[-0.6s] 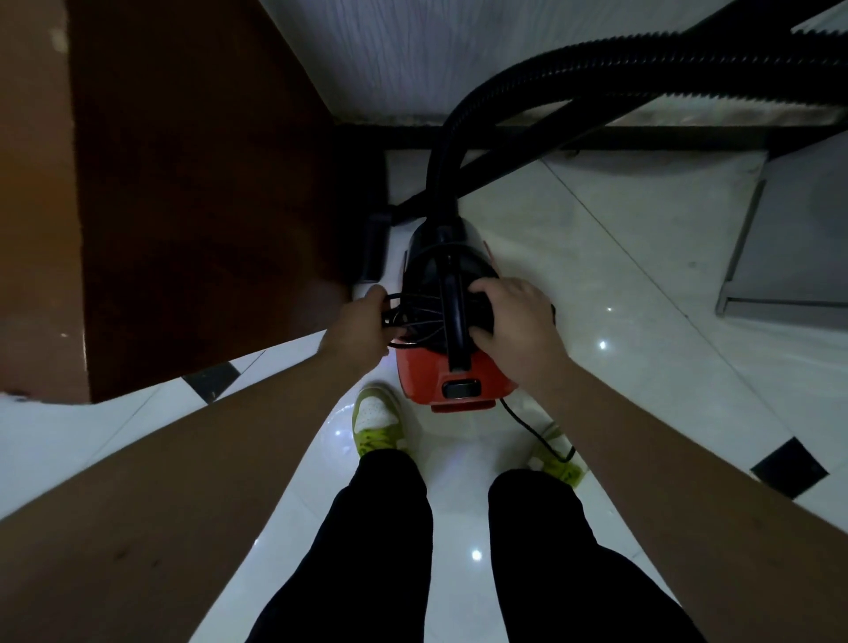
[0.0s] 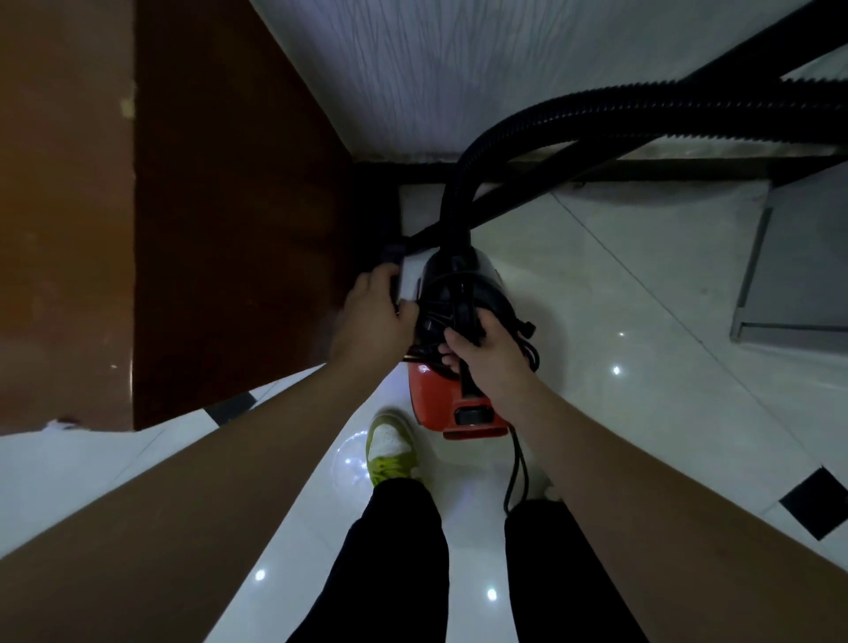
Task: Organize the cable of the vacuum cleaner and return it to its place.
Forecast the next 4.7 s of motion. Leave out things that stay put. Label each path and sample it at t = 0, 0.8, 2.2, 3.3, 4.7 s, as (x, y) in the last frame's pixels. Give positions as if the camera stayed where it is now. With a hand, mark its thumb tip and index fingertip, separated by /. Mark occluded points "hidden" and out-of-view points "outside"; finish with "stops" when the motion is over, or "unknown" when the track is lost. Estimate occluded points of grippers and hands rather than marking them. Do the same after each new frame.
red and black vacuum cleaner body: (460, 347) (535, 381) hidden hidden hidden
black vacuum wand with floor nozzle: (583, 159) (760, 46) hidden hidden hidden
coiled black power cord: (444, 338) (489, 384) hidden hidden hidden
left hand: (407, 299)/(397, 269) (784, 72)/(752, 34) unknown
right hand: (449, 331)/(450, 316) (516, 361)/(511, 348) unknown

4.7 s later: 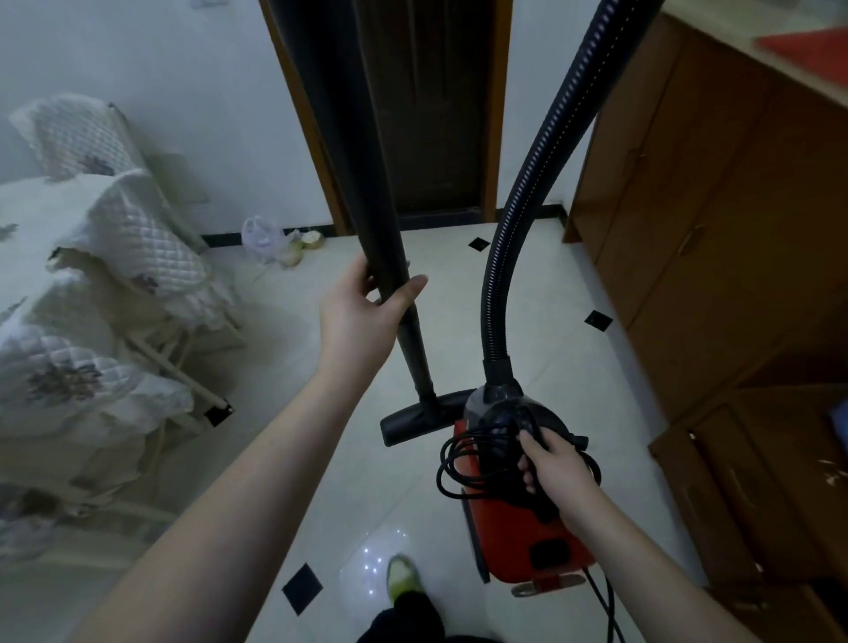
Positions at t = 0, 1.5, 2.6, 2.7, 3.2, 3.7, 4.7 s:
red and black vacuum cleaner body: (518, 491) (538, 181) (545, 123) (547, 127) (538, 161) (536, 201) (542, 213)
black vacuum wand with floor nozzle: (384, 252) (502, 35) (536, 25) (541, 31) (548, 89) (551, 131) (550, 141)
coiled black power cord: (480, 463) (520, 173) (533, 119) (535, 123) (529, 159) (529, 197) (537, 209)
left hand: (422, 275)/(404, 255) (513, 47)/(507, 42) (542, 32)/(536, 32) (544, 39)/(539, 40) (552, 91)/(548, 92) (555, 131)/(552, 131) (554, 141)/(546, 147)
right hand: (521, 434)/(510, 438) (543, 160)/(537, 167) (550, 112)/(546, 115) (552, 116)/(548, 122) (543, 155)/(541, 161) (541, 194)/(540, 200) (549, 206)/(554, 213)

